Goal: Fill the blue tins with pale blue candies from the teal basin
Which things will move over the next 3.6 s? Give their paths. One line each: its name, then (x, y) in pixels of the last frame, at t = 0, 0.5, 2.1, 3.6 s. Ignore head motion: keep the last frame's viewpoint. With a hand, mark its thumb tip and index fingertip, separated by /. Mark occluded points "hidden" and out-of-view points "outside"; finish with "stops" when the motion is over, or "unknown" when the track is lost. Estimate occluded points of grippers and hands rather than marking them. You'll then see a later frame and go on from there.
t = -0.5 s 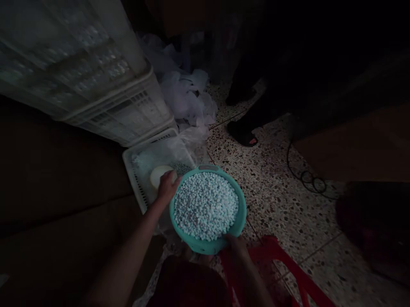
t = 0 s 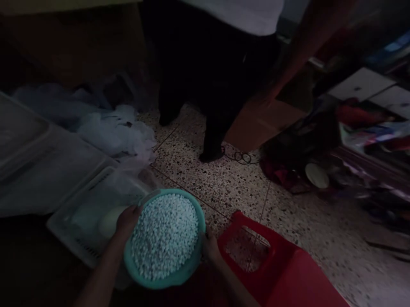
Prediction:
teal basin of pale blue candies: (165, 238) outside hidden hidden
left hand: (142, 206)/(143, 213) (191, 246)/(192, 226) unknown
right hand: (200, 232)/(198, 228) outside unknown

